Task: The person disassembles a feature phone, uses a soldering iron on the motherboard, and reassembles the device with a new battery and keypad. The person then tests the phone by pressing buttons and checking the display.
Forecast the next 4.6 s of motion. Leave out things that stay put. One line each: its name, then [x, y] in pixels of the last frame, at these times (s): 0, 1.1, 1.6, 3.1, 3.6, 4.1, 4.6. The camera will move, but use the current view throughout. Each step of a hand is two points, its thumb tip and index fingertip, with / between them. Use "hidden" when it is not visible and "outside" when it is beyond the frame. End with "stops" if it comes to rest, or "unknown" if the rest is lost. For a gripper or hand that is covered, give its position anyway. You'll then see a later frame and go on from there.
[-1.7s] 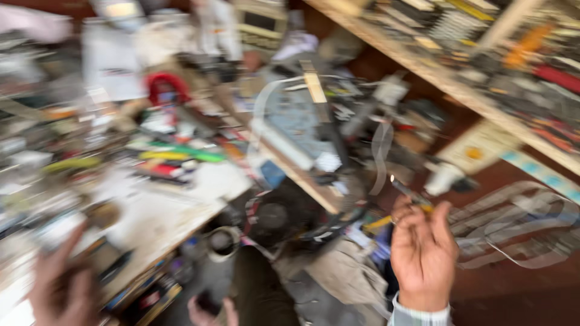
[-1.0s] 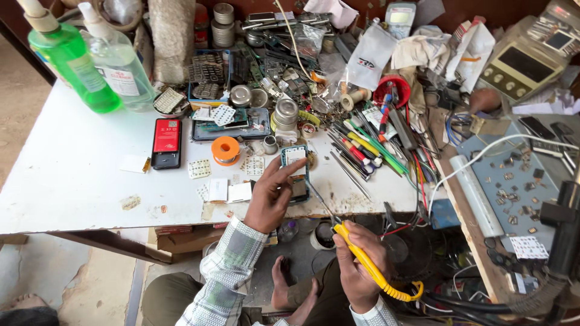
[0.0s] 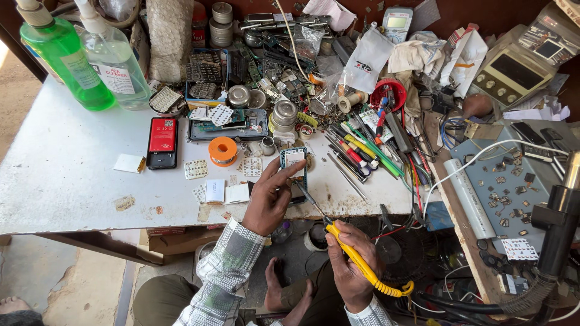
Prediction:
yellow soldering iron: [343, 243] [346, 242] [376, 244] [423, 198] [399, 241] [350, 236] [346, 235]
blue feature phone: [294, 176] [294, 176] [291, 174] [328, 209] [299, 170] stops
left hand: [285, 192]/[303, 160] [286, 191]/[304, 159] [286, 182]/[289, 148] [320, 220]/[330, 204] [298, 176]/[296, 156] stops
right hand: [331, 238]/[346, 234] [335, 238]/[349, 234] [363, 239]/[383, 235] [407, 198]/[410, 177] [384, 233]/[395, 222] [337, 231]/[350, 225] [333, 232]/[344, 224]

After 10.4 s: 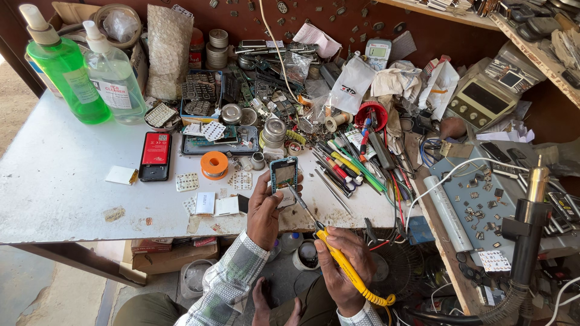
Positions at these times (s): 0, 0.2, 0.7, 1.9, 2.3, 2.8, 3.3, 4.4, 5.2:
yellow soldering iron: [332, 246] [331, 247] [328, 248] [344, 251] [329, 248] [329, 246] [332, 247] [331, 248] [326, 248]
right hand: [319, 244]/[332, 238] [318, 244]/[331, 239] [316, 244]/[329, 239] [329, 242]/[344, 240] [317, 243]/[331, 238] [316, 242]/[330, 237] [319, 242]/[332, 238] [318, 244]/[332, 239] [313, 243]/[327, 238]

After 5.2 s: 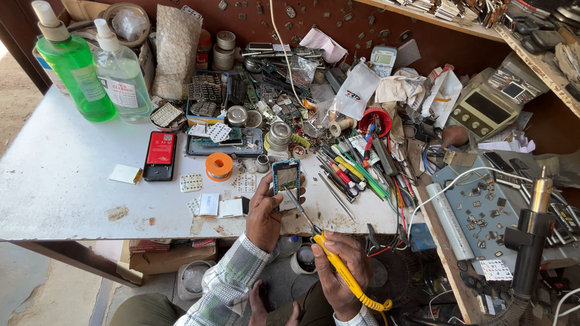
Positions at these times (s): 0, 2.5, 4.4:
yellow soldering iron: [329, 253] outside hidden
blue feature phone: [287, 185] [263, 189] [310, 203]
left hand: [278, 198]/[284, 170] [256, 202]/[255, 185] [294, 199]/[306, 181]
right hand: [316, 248]/[330, 243] outside outside

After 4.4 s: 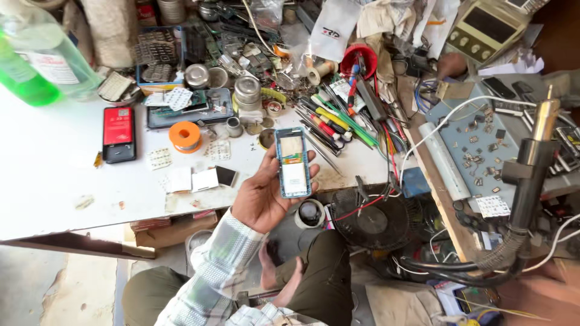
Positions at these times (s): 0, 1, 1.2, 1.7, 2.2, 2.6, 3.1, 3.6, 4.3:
blue feature phone: [293, 163] [279, 182] [279, 185] [282, 190] [285, 199] [287, 212] [275, 199] [205, 247] [170, 262]
red phone battery: [118, 126] [118, 126] [118, 126] [118, 126] [118, 126] [118, 126] [118, 126] [118, 126] [137, 119]
left hand: [274, 161]/[286, 139] [261, 183]/[269, 151] [262, 186]/[272, 152] [268, 190]/[277, 160] [265, 196]/[277, 166] [275, 209]/[280, 174] [286, 224]/[274, 197] [201, 265]/[201, 243] [164, 272]/[167, 250]
right hand: [512, 261]/[546, 266] [306, 212]/[296, 203] [306, 211]/[296, 203] [303, 188]/[305, 174] [298, 180]/[297, 142] [296, 197]/[288, 165] [283, 189]/[281, 165] [135, 133]/[115, 106] [156, 141]/[134, 97]

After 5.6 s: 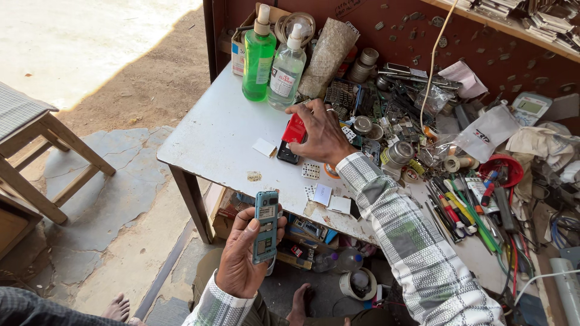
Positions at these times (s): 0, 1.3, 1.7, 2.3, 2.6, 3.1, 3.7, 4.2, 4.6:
blue feature phone: [266, 227] [355, 212] [365, 219] [371, 216] [372, 214] [394, 207] [395, 213] [396, 205] [393, 205]
red phone battery: [295, 129] [393, 200] [383, 213] [384, 214] [375, 218] hidden hidden hidden hidden
metal tweezers: [474, 231] [474, 231] [474, 231] [474, 231] [474, 231] [474, 231] [474, 231] [474, 231] [492, 233]
left hand: [254, 221]/[257, 211] [342, 197]/[361, 194] [353, 200]/[377, 202] [356, 198]/[378, 197] [357, 199]/[368, 197] [401, 221]/[395, 200] [392, 230]/[381, 189] [394, 220]/[387, 194] [392, 219]/[385, 192]
right hand: [293, 149]/[290, 110] [377, 229]/[391, 198] [373, 243]/[383, 214] [376, 231]/[385, 198] [373, 238]/[377, 209] [384, 242]/[395, 216] [404, 241]/[413, 218] [449, 238]/[461, 225] [430, 229]/[439, 226]

